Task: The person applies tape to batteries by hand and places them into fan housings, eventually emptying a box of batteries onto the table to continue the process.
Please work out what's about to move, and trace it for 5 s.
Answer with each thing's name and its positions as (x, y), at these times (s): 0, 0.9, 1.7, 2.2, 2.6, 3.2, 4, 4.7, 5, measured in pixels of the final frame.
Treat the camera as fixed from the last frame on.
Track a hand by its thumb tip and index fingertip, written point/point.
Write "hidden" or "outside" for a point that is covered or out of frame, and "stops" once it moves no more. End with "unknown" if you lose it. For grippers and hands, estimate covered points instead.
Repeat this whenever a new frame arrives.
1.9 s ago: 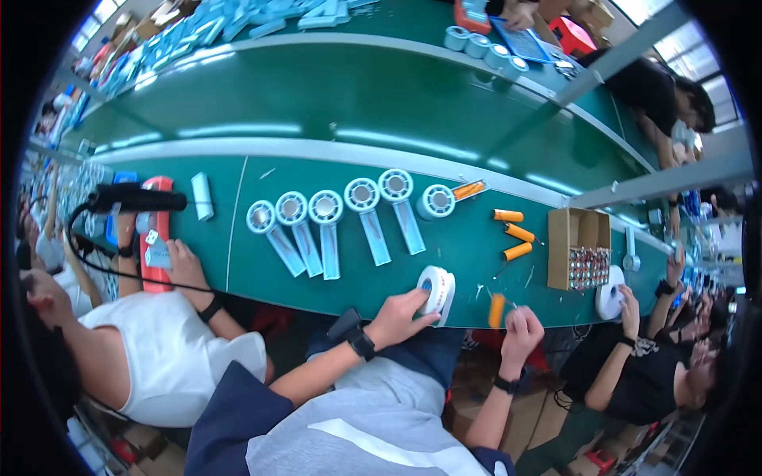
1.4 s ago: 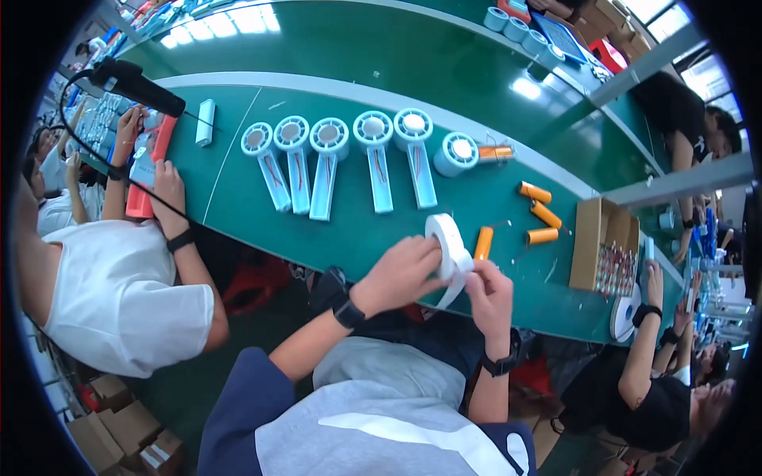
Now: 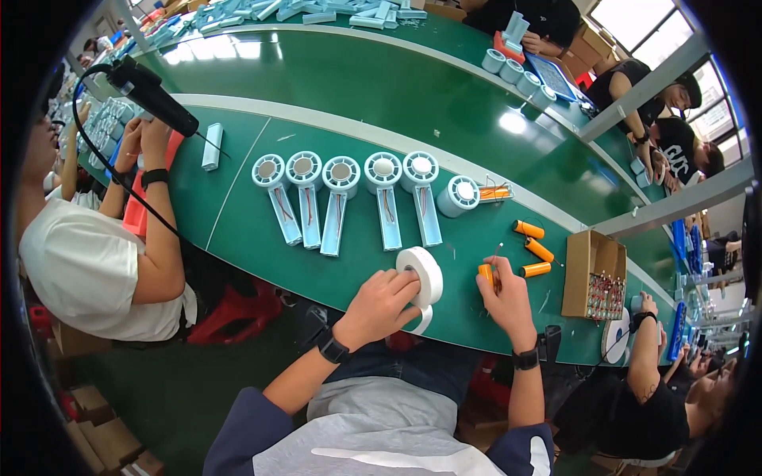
white tape roll: (420, 276) (440, 356) (519, 306) stops
orange battery: (487, 277) (583, 245) (518, 341) (497, 353) (511, 364) (478, 302) (467, 291) (456, 279) (468, 283)
light blue fan housing: (385, 196) (385, 196) (400, 198) (396, 195) (452, 276) (435, 297) (429, 288) (438, 279) (449, 281)
left hand: (415, 310)/(416, 289) (437, 371)/(439, 359) (374, 204)/(391, 193) (361, 192)/(369, 182) (415, 281)/(415, 270) (433, 298)/(425, 286) (440, 261)/(432, 259) (439, 282)/(434, 273) (430, 299)/(437, 282)
right hand: (481, 277)/(490, 262) (594, 237)/(588, 239) (533, 325)/(528, 323) (493, 336)/(493, 331) (514, 351)/(512, 340) (482, 305)/(495, 292) (451, 291)/(444, 283) (460, 310)/(455, 292) (459, 315)/(445, 287)

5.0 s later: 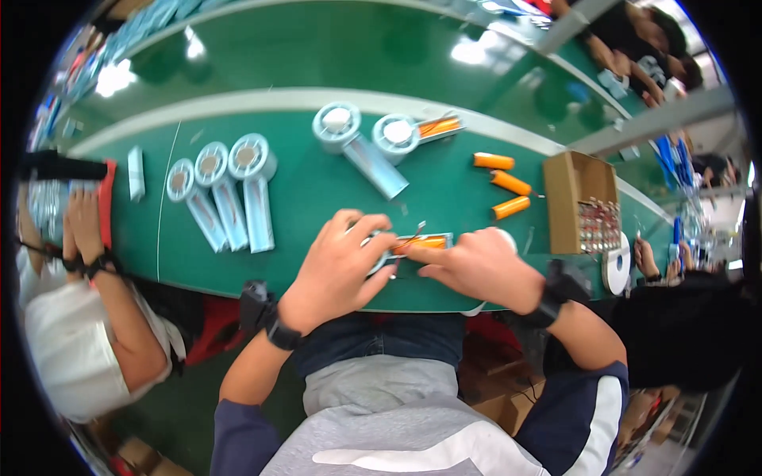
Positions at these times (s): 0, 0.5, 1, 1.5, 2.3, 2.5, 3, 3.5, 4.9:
white tape roll: (505, 239) (505, 239) (505, 239) (505, 239) (491, 250) (474, 252) (420, 283) (389, 259) (407, 275)
orange battery: (425, 244) (513, 264) (657, 331) (358, 12) (470, 48) stops
orange battery: (511, 207) (511, 207) (511, 207) (511, 207) (511, 207) (511, 207) (511, 207) (508, 215) (443, 280)
light blue fan housing: (399, 248) (440, 244) (607, 324) (326, 28) (461, 64) stops
left hand: (391, 266)/(393, 246) (350, 240)/(363, 209) (464, 293)/(477, 250) (320, 47)/(306, 29) (456, 267)/(477, 255) (435, 276)/(447, 256) (393, 308)/(395, 279) (392, 290)/(374, 267) (398, 301)/(408, 280)
right hand: (431, 275)/(407, 246) (415, 258)/(404, 226) (368, 295)/(369, 280) (446, 309)/(456, 299) (479, 281)/(489, 285) (471, 300)/(477, 304) (460, 357)/(458, 352) (506, 215)/(525, 213) (431, 250)/(436, 244)

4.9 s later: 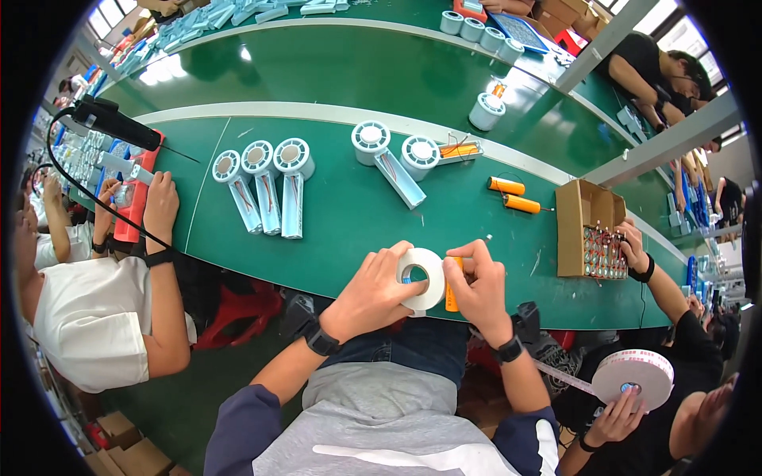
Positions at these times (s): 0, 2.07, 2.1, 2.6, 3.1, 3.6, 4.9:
white tape roll: (420, 278) (481, 280) (481, 280) (481, 280) (481, 280) (481, 280) (485, 270)
orange battery: (452, 286) (482, 281) (474, 276) (400, 245) (400, 241) (400, 238) (445, 55)
orange battery: (522, 203) (522, 203) (522, 203) (522, 203) (522, 203) (522, 203) (514, 244)
light blue fan housing: (385, 161) (407, 245) (407, 246) (386, 244) (381, 232) (386, 239) (430, 45)
left hand: (409, 308)/(420, 288) (402, 250)/(395, 239) (403, 250)/(397, 238) (407, 235)/(401, 229) (410, 228)/(403, 224) (398, 246)/(403, 227) (449, 297)/(466, 277)
right hand: (445, 261)/(450, 255) (491, 269)/(493, 259) (485, 264)/(489, 253) (425, 253)/(423, 237) (420, 256)/(413, 234) (423, 259)/(413, 239) (504, 239)/(515, 225)

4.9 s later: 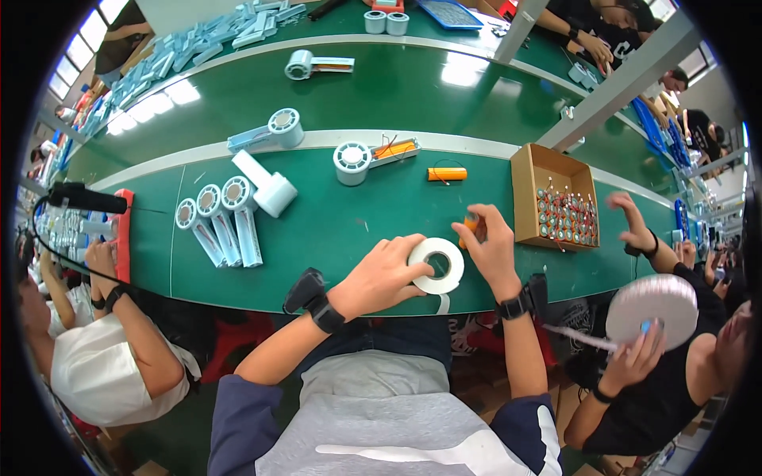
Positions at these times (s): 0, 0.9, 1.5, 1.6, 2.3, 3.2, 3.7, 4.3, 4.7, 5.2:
white tape roll: (436, 265) (326, 249) (284, 249) (286, 245) (293, 249) (348, 275) (348, 279) (369, 306) (363, 301) (361, 301)
orange battery: (468, 231) (401, 323) (432, 354) (430, 350) (469, 267) (462, 266) (449, 286) (414, 295) (399, 302) (398, 293)
left hand: (415, 295)/(425, 273) (351, 272)/(329, 246) (325, 255)/(302, 245) (325, 251)/(301, 239) (332, 262)/(324, 240) (353, 293)/(358, 277) (371, 301)/(355, 283) (361, 304)/(364, 300) (357, 298)/(354, 294) (355, 303)/(353, 301)
right hand: (459, 228)/(468, 212) (400, 316)/(381, 306) (436, 351)/(426, 342) (437, 346)/(427, 337) (462, 265)/(469, 240) (456, 264)/(459, 244) (456, 278)/(454, 256) (413, 285)/(401, 268) (393, 295)/(389, 274) (394, 282)/(391, 263)

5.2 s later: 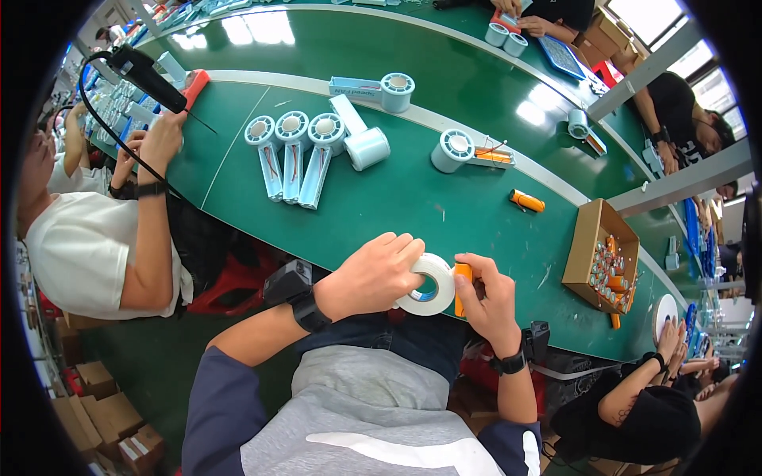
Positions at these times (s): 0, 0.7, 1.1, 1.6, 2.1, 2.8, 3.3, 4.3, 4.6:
white tape roll: (426, 284) (445, 288) (448, 287) (505, 276) (501, 282) stops
orange battery: (462, 289) (498, 269) (516, 257) (559, 278) (543, 289) (547, 289) (518, 256) (543, 295) (510, 244)
light blue fan housing: (360, 136) (360, 136) (360, 136) (360, 136) (360, 136) (420, 197) (391, 203) (433, 208) (436, 215)
left hand: (404, 285)/(404, 283) (437, 322)/(432, 297) (456, 337)/(436, 307) (489, 312)/(489, 276) (465, 258)/(494, 248) (414, 177)/(401, 160) (362, 204)/(378, 189) (394, 212)/(391, 199) (363, 186)/(355, 173)
right hand: (454, 278)/(459, 259) (508, 252)/(515, 244) (543, 238)/(547, 233) (575, 271)/(575, 263) (560, 283)/(555, 274) (564, 284)/(559, 274) (536, 251)/(534, 246) (547, 286)/(550, 278) (518, 244)/(524, 243)

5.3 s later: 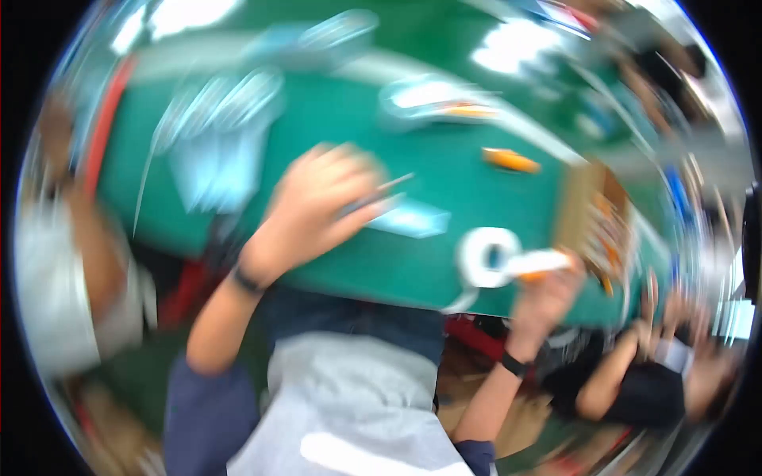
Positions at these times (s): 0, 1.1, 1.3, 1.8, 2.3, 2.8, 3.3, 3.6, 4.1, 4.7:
orange battery: (538, 265) hidden hidden (384, 207) (387, 214) (409, 222) (401, 220) (395, 219) (386, 216) (381, 9)
light blue fan housing: (391, 213) (341, 230) (342, 239) (350, 219) (366, 210) (392, 219) (365, 222) (358, 236) (373, 217) (371, 7)
left hand: (366, 204)/(356, 193) (367, 191)/(356, 191) (366, 193)/(355, 193) (361, 195)/(354, 188) (364, 215)/(351, 204) (381, 219)/(374, 205) (369, 235)/(363, 230) (368, 242)/(366, 228) (373, 225)/(372, 199) (365, 17)/(368, 5)
right hand: (543, 261)/(547, 243) (406, 220)/(387, 209) (396, 221)/(392, 210) (393, 224)/(391, 209) (403, 222)/(407, 211) (415, 225)/(411, 219) (405, 235)/(402, 225) (405, 247)/(402, 234) (421, 215)/(423, 206) (502, 252)/(500, 254)

